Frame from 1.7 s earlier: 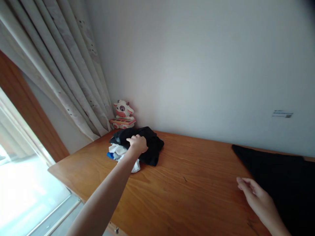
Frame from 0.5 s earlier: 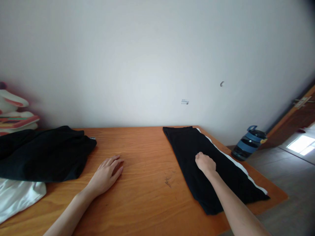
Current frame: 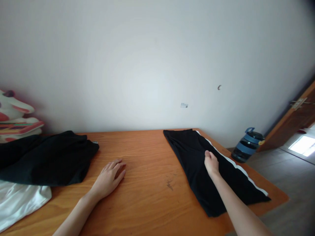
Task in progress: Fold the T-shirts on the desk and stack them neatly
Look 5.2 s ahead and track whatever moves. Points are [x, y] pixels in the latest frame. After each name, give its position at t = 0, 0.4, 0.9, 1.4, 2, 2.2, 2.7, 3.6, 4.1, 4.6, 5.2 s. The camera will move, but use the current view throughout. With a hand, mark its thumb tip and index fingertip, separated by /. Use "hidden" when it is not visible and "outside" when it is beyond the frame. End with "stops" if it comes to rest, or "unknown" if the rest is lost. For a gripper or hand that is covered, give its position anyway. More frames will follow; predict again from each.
black garment with white stripe: [209, 169] [163, 159] [146, 192] [144, 179] [46, 154] [48, 163] stops
black T-shirt with chest print: hidden [172, 152] [172, 152] [172, 152] [172, 152] [172, 152] [172, 152] [172, 152] [185, 156] [136, 181] [151, 183]
left hand: [123, 170]/[125, 166] [121, 169]/[114, 150] [136, 198]/[134, 161] [126, 175]/[125, 177] [37, 154]/[27, 147] [56, 159]/[40, 152] [135, 171]/[137, 163] [134, 172]/[136, 167] [133, 168]/[133, 159] [118, 168]/[119, 148] [133, 183]/[140, 168]
right hand: [206, 148]/[204, 155] [159, 118]/[156, 129] [165, 150]/[165, 159] [170, 151]/[169, 155] [167, 154]/[166, 162] [167, 153]/[166, 161] [167, 152]/[165, 159] [198, 156]/[197, 160] [185, 129]/[184, 137] [172, 133]/[173, 141] [169, 155]/[172, 162]

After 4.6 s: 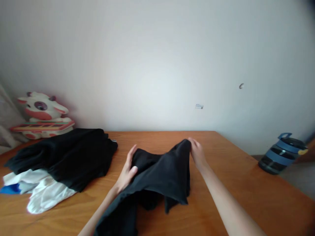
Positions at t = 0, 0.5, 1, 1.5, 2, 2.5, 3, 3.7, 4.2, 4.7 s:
black T-shirt with chest print: [155, 180] [167, 184] [67, 124] [70, 155] stops
left hand: [136, 166]/[136, 147] [149, 182]/[156, 168] [51, 106]/[45, 93] [81, 150]/[71, 136] [139, 174]/[138, 164] stops
right hand: [189, 136]/[189, 143] [184, 157]/[187, 165] unknown

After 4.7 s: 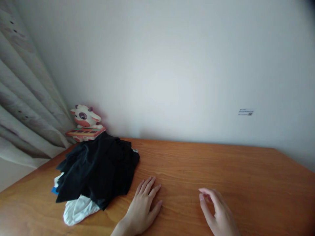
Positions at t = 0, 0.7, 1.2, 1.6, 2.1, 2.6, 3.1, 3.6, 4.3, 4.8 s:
black T-shirt with chest print: [96, 169] [96, 169] [96, 169] [84, 168] [154, 160] [175, 201] [175, 213] [176, 222] [177, 227] outside
left hand: [160, 202]/[162, 186] [141, 191]/[143, 183] [106, 146]/[91, 138] [77, 125]/[83, 124] [186, 197]/[184, 182] [167, 195]/[164, 185] [174, 214]/[174, 218] [176, 212]/[168, 214] [160, 192]/[156, 192] [142, 201]/[143, 201]

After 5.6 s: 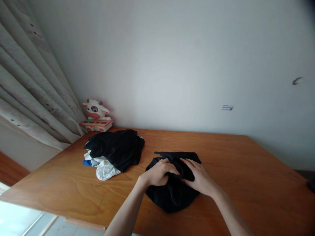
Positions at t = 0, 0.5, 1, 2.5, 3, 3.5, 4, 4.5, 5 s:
black T-shirt with chest print: [175, 180] [166, 162] [173, 167] [182, 183] [184, 183] [183, 170] [178, 180] [177, 182] [174, 177]
left hand: [165, 177]/[182, 178] [142, 148]/[140, 137] [164, 178]/[170, 173] [164, 162]/[160, 157] [158, 173]/[156, 175] [144, 172]/[136, 178] [160, 179]/[160, 170] [168, 162]/[166, 153] [166, 162]/[161, 152]
right hand: [183, 173]/[182, 162] [198, 174]/[205, 180] [178, 167]/[178, 162] [201, 169]/[203, 168] [206, 172]/[209, 178] [221, 195]/[232, 208] [209, 193]/[212, 193] [194, 160]/[201, 155] [186, 146]/[188, 146]

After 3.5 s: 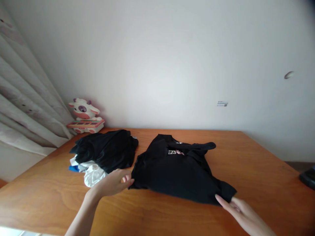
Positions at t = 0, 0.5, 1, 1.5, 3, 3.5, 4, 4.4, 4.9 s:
black T-shirt with chest print: [178, 170] [174, 182] [172, 184] [170, 178] hidden [170, 183] [170, 185] [172, 183] [172, 183]
left hand: [136, 176]/[128, 183] [154, 182]/[155, 172] [163, 163]/[161, 153] [161, 163]/[156, 153] [161, 164]/[153, 152] stops
right hand: [219, 196]/[230, 209] [206, 194]/[209, 194] [191, 159]/[198, 154] [182, 145]/[184, 144] unknown

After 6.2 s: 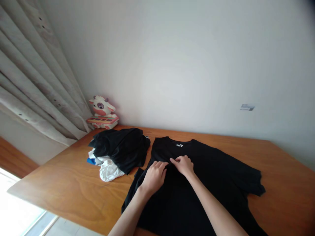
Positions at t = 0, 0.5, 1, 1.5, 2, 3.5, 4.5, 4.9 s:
black T-shirt with chest print: [190, 189] [187, 188] [188, 185] [188, 185] [188, 185] [182, 191] [181, 191] [179, 189]
left hand: [164, 170]/[169, 164] [150, 173]/[156, 167] [156, 156]/[158, 153] [161, 144]/[162, 141] [160, 148]/[163, 144] [169, 159]/[169, 152] [170, 158]/[171, 154] [191, 156]/[189, 156]
right hand: [173, 158]/[176, 162] [176, 144]/[177, 147] [172, 158]/[174, 154] [168, 165]/[167, 158] [164, 170]/[164, 172] [243, 173]/[251, 182] [219, 189]/[213, 174] [222, 190]/[215, 177]

